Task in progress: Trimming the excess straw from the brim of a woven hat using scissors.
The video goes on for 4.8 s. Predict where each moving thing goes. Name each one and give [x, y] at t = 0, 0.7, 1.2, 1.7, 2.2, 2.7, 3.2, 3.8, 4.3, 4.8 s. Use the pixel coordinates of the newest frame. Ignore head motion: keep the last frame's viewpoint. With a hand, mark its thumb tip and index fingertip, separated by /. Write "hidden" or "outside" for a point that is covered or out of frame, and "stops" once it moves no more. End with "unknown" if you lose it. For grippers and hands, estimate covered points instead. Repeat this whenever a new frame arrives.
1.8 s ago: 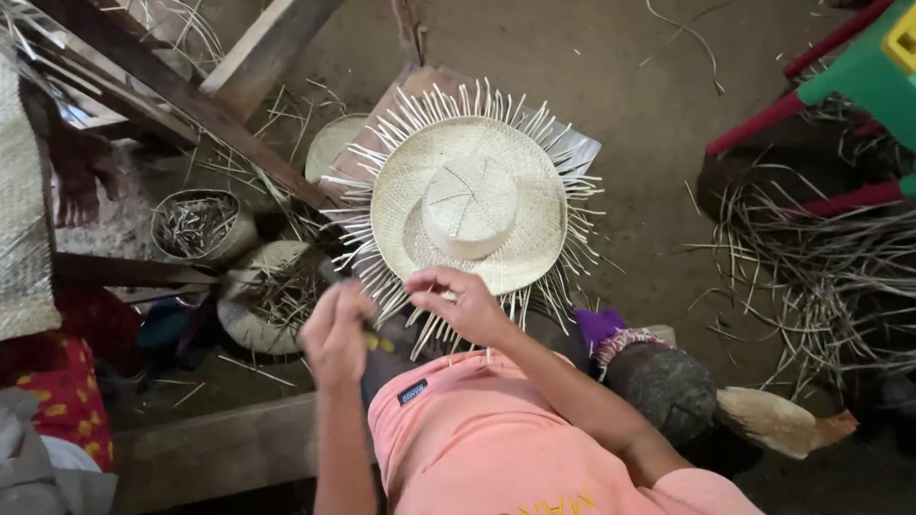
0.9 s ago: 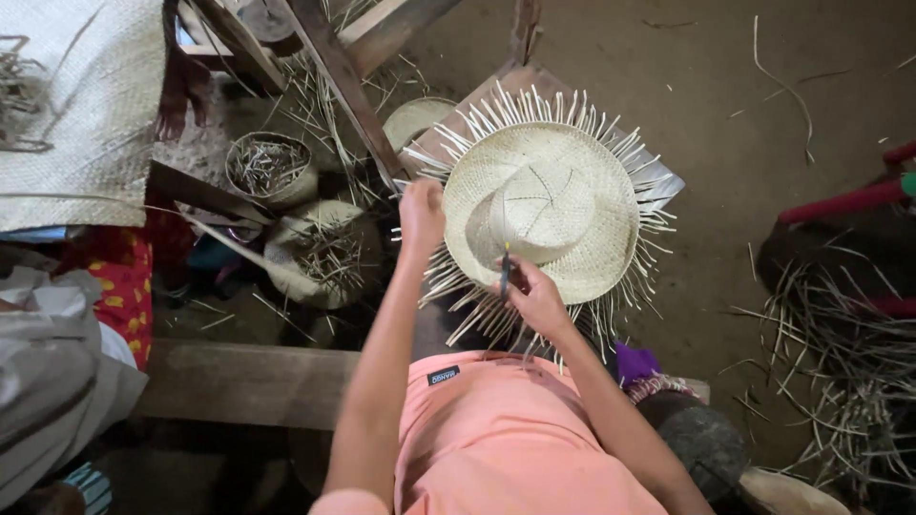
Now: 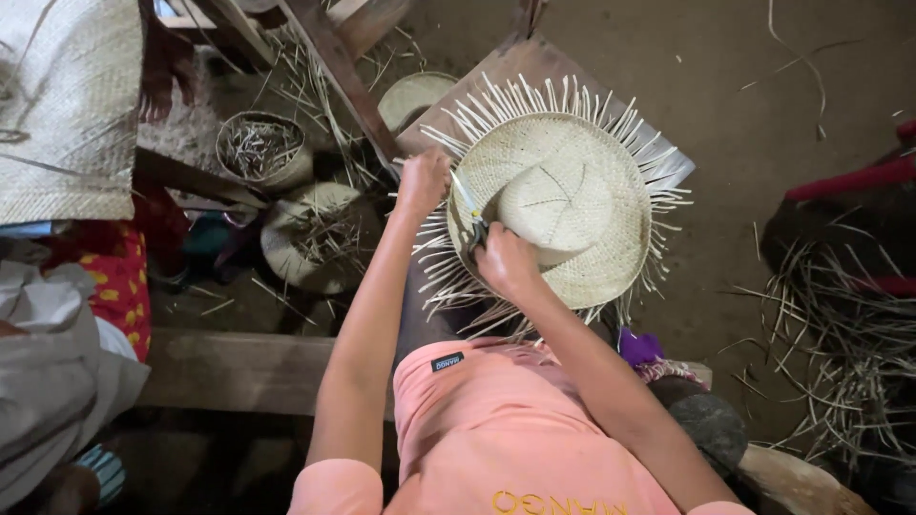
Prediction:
woven straw hat: [550, 210] [563, 237] [565, 237] [566, 236] [566, 229] [568, 218] [588, 176] [583, 183] stops
black-handled scissors: [475, 219] [491, 252] [493, 250] [497, 246] [604, 271] [574, 308] [613, 258] [622, 283] [588, 301] [626, 274]
left hand: [443, 158]/[446, 170] [462, 210]/[458, 211] [464, 208]/[460, 210] [456, 207]/[454, 205] [412, 213]/[385, 204] [469, 274]/[474, 275] [483, 269]/[486, 267] [515, 281]/[515, 283] [522, 279]/[515, 277] [513, 265]/[522, 256]
right hand: [474, 250]/[494, 243] [501, 287]/[515, 273] [507, 283]/[516, 270] [509, 280]/[521, 269] [578, 296]/[599, 283] [585, 328]/[585, 303] [604, 267]/[622, 253] [588, 310]/[606, 289] [581, 343]/[589, 310] [602, 305]/[627, 283]

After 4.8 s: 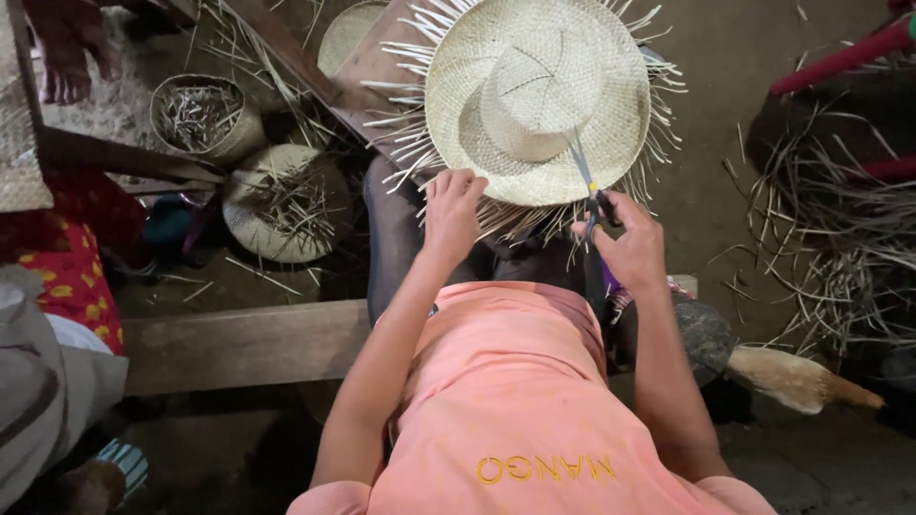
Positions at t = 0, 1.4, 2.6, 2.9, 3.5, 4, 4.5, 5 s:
woven straw hat: [537, 97] [524, 89] [516, 92] [521, 92] [530, 76] [523, 82] [518, 91] [529, 96]
black-handled scissors: [593, 190] [555, 247] [539, 223] [538, 217] [560, 239] [560, 231] [601, 193] [529, 195]
left hand: [475, 199]/[483, 188] [477, 221]/[478, 216] [463, 213]/[464, 213] [488, 216]/[487, 214] [506, 184]/[512, 191] [485, 191]/[492, 199] [472, 196]/[481, 205] [463, 186]/[468, 186]
right hand: [571, 227]/[595, 200] [556, 284]/[556, 268] [569, 254]/[565, 228] [559, 254]/[556, 227] [567, 280]/[559, 255] [557, 273]/[554, 258] [580, 207]/[593, 187] [558, 210]/[547, 189]

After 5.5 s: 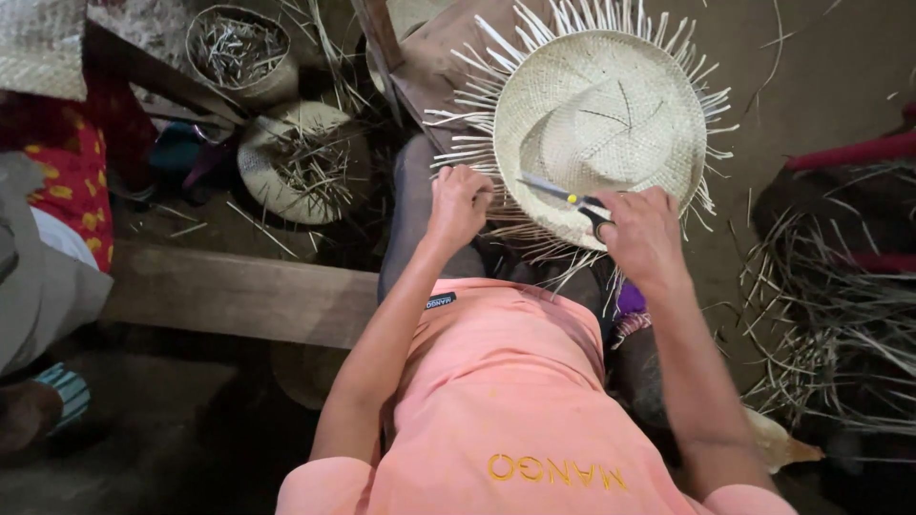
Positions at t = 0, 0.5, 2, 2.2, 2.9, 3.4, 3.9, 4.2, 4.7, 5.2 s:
woven straw hat: [600, 137] [598, 137] [568, 126] [569, 127] [564, 128] [561, 129] stops
black-handled scissors: [572, 199] [559, 193] [471, 151] [486, 152] [478, 157] [475, 157] [476, 158] [474, 161] [479, 161] [463, 169]
left hand: [488, 196]/[488, 195] [498, 198]/[498, 193] [464, 170]/[467, 178] [454, 184]/[453, 175] [467, 180]/[473, 171] [463, 182]/[471, 176] [456, 189]/[469, 177] [454, 187]/[469, 175] [437, 180]/[443, 173] [446, 185]/[457, 190]
right hand: [602, 227]/[596, 198] [598, 204]/[594, 196] [499, 124]/[511, 132] [521, 131]/[524, 133] [508, 131]/[518, 128] [496, 119]/[503, 119] [499, 126]/[503, 122] [497, 133]/[501, 130] [506, 137]/[517, 137] [486, 145]/[499, 140]

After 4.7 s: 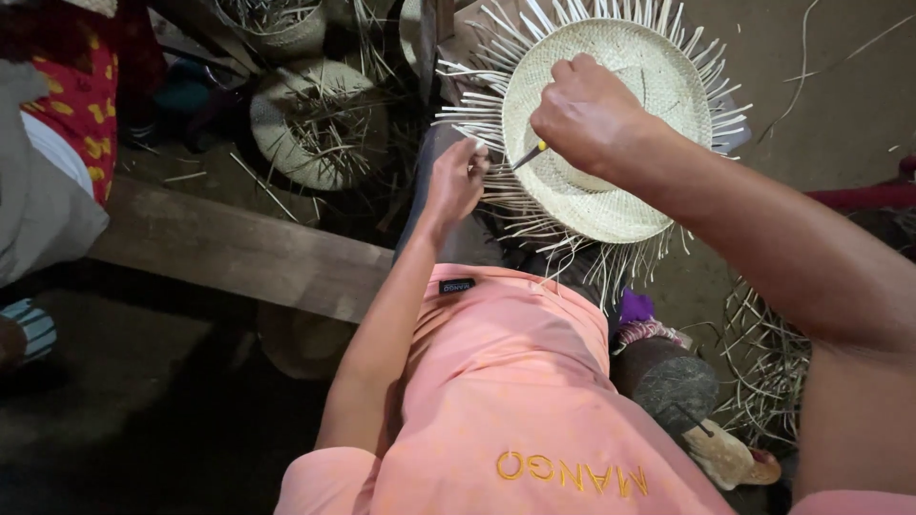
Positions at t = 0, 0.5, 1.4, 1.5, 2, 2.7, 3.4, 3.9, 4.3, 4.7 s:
black-handled scissors: [534, 152] [516, 158] [501, 154] [500, 154] hidden hidden [519, 155] [511, 162] [507, 162] [501, 158]
left hand: [475, 164]/[483, 158] [482, 171]/[492, 177] [491, 163]/[492, 162] [492, 163]/[490, 165] [489, 159]/[493, 160] [490, 165]/[498, 160] [479, 145]/[489, 160] [489, 172]/[499, 173] [485, 168]/[497, 169] [483, 166]/[494, 166]
right hand: [568, 132]/[578, 133] [544, 136]/[557, 134] [536, 130]/[539, 120] [533, 126]/[541, 123] [537, 133]/[544, 123] [537, 152]/[542, 139] [548, 152]/[566, 139] [537, 145]/[552, 138] [536, 148]/[549, 138] [532, 143]/[540, 140]

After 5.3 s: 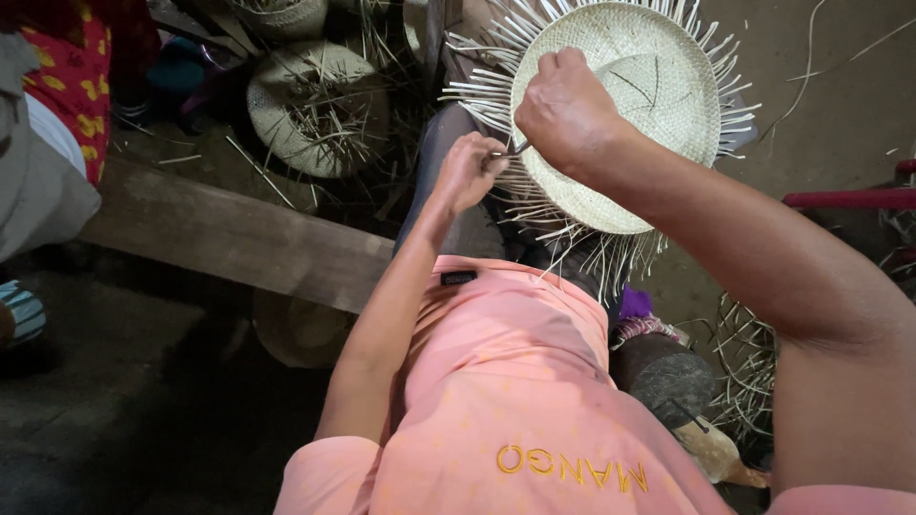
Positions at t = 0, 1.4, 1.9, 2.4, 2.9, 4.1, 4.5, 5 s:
woven straw hat: [617, 117] [619, 115] [619, 113] [616, 118] [636, 119] [627, 129] [620, 127] [618, 126]
black-handled scissors: [521, 147] [510, 145] [559, 76] [728, 136] [744, 178] [598, 138] [527, 118] hidden
left hand: [504, 161]/[505, 154] [498, 151]/[500, 156] [490, 141]/[484, 145] [528, 152]/[512, 159] [534, 129]/[524, 131] [508, 141]/[509, 143] [480, 144]/[485, 147] [495, 138]/[497, 144]
right hand: [555, 135]/[565, 130] [547, 128]/[556, 126] [580, 111]/[588, 103] [704, 164]/[716, 155] [722, 190]/[738, 182] [638, 155]/[625, 125] [565, 109]/[581, 118] [528, 85]/[541, 89]

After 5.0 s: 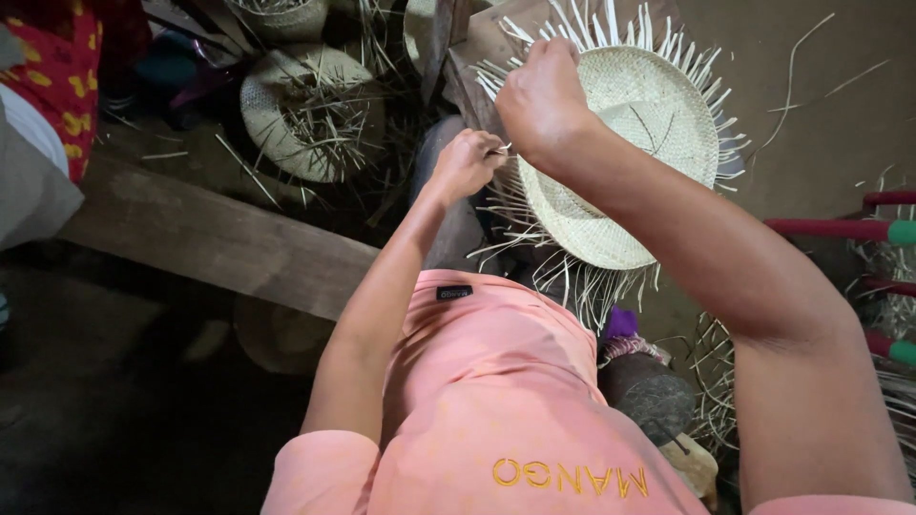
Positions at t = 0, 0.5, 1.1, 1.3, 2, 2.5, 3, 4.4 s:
left hand: [498, 158]/[499, 164] [501, 157]/[502, 152] [500, 170]/[494, 177] [493, 170]/[489, 179] [503, 161]/[504, 153] [491, 152]/[492, 148] [498, 162]/[498, 160] [500, 157]/[499, 152]
right hand: [537, 112]/[548, 116] [527, 93]/[538, 122] [533, 112]/[533, 138] [537, 112]/[540, 138] [536, 134]/[545, 118] [542, 122]/[554, 124] [539, 114]/[550, 122] [529, 117]/[535, 114]

